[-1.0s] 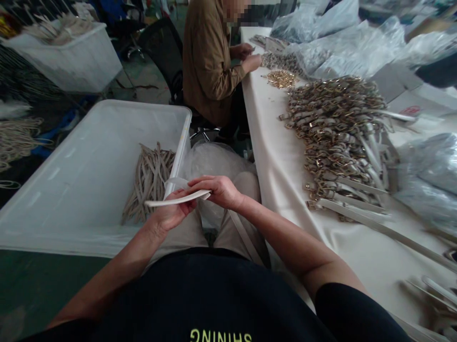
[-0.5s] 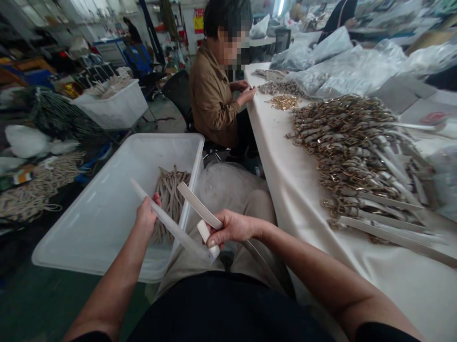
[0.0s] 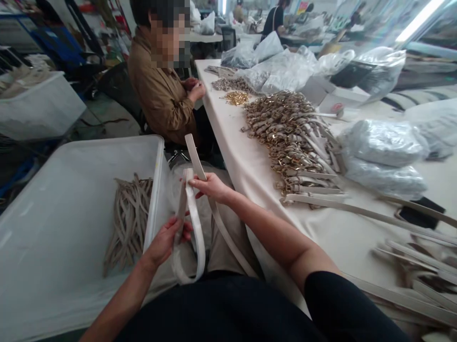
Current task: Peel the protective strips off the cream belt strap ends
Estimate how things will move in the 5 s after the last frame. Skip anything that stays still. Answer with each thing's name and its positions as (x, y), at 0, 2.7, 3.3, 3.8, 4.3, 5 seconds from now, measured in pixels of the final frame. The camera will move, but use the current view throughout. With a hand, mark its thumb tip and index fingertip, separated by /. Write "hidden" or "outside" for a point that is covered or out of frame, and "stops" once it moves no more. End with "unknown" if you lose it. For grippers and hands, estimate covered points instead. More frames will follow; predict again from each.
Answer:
cream belt strap: (214, 207) (236, 180) stops
right hand: (185, 182)/(187, 187) (229, 148)/(224, 156) (228, 148)/(224, 156) (230, 147)/(223, 155) (230, 146)/(222, 156) (227, 145)/(221, 157)

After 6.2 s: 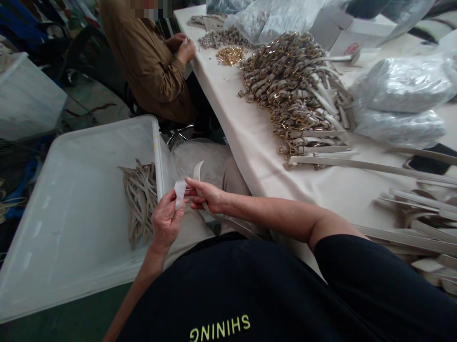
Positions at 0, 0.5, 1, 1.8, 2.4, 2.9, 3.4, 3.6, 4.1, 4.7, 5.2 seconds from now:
cream belt strap: (211, 209) (219, 189) (219, 189) (223, 194) (199, 178) (196, 186) (146, 192) (147, 207) (181, 208) (183, 200) (185, 196)
translucent protective strip: (180, 193) (193, 184) (194, 182) (198, 189) (152, 172) (160, 174) (22, 194) (16, 223) (130, 211) (159, 202) (164, 198)
left hand: (184, 205)/(189, 201) (197, 201)/(194, 196) (175, 187)/(164, 185) (210, 208)/(209, 206) (147, 166)/(151, 171) (162, 167)/(162, 173) (80, 188)/(77, 201) (84, 213)/(80, 225) (154, 208)/(152, 211) (181, 203)/(183, 201) (177, 198)/(175, 200)
right hand: (183, 180)/(182, 189) (191, 166)/(196, 169) (191, 169)/(194, 172) (190, 174)/(191, 176) (185, 175)/(190, 188) (189, 187)/(195, 195) (176, 197)/(181, 205) (173, 210)/(184, 218) (182, 211)/(179, 211) (190, 203)/(180, 195) (188, 204)/(176, 195)

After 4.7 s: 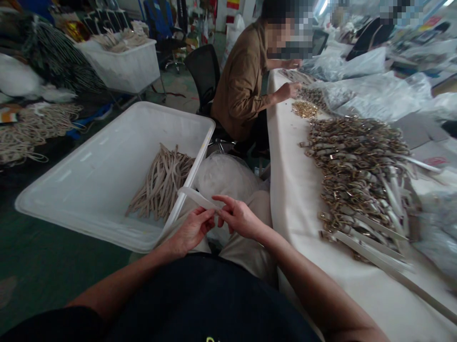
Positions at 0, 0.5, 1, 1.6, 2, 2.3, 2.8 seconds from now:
cream belt strap: (213, 206) (218, 204) (223, 209) (196, 237) (234, 224) (239, 221) (239, 203)
translucent protective strip: (194, 196) (201, 196) (202, 193) (178, 207) (234, 230) (239, 232) (227, 227)
left hand: (212, 209)/(211, 207) (211, 203)/(206, 202) (208, 200)/(203, 200) (151, 163)/(158, 159) (221, 194)/(223, 189) (231, 206)/(230, 204) (243, 208)/(241, 217)
right hand: (219, 213)/(211, 200) (219, 214)/(211, 199) (217, 212)/(208, 204) (217, 249)/(208, 248) (249, 176)/(235, 179) (254, 171)/(239, 172) (257, 168)/(245, 173)

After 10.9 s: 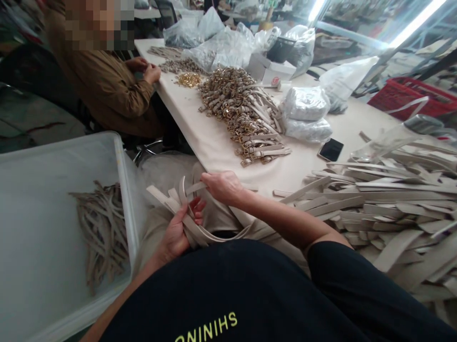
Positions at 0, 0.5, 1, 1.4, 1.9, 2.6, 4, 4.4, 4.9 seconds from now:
bunch of cream belt straps: (204, 231) (204, 210) (193, 215) (151, 209) (233, 214) (191, 206) (209, 172) stops
left hand: (189, 202)/(197, 200) (150, 185)/(148, 187) (135, 188)/(141, 191) (107, 185)/(118, 174) (156, 169)/(155, 171) (178, 183)/(182, 186) (136, 195)/(146, 197) (177, 187)/(174, 189) (170, 189)/(169, 196)
right hand: (205, 185)/(204, 186) (266, 200)/(261, 203) (264, 219)/(253, 203) (158, 240)/(147, 233) (297, 270)/(277, 245) (169, 207)/(177, 207) (195, 160)/(198, 167) stops

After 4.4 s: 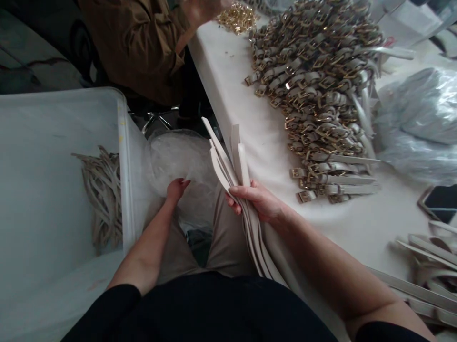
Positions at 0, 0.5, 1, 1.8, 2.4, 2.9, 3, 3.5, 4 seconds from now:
bunch of cream belt straps: (246, 209) (247, 210) (224, 229) (220, 222) (221, 217) (222, 213) (222, 213) (205, 231) (200, 233)
translucent protective strip: hidden (179, 190) (110, 192) (189, 229) (178, 232) (177, 242) (181, 239) (7, 278) (125, 240)
left hand: (190, 181)/(186, 182) (182, 195)/(179, 198) (129, 203)/(111, 208) (190, 229)/(192, 221) (171, 279)/(168, 263) (167, 300)/(165, 289) (160, 285)/(154, 276) outside (116, 228)/(119, 237)
right hand: (228, 189)/(230, 200) (227, 189)/(228, 197) (198, 213)/(187, 202) (193, 182)/(193, 189) (193, 175)/(196, 180) (195, 174)/(198, 177) (197, 175)/(199, 177) (176, 233)/(185, 232) (179, 241)/(184, 241)

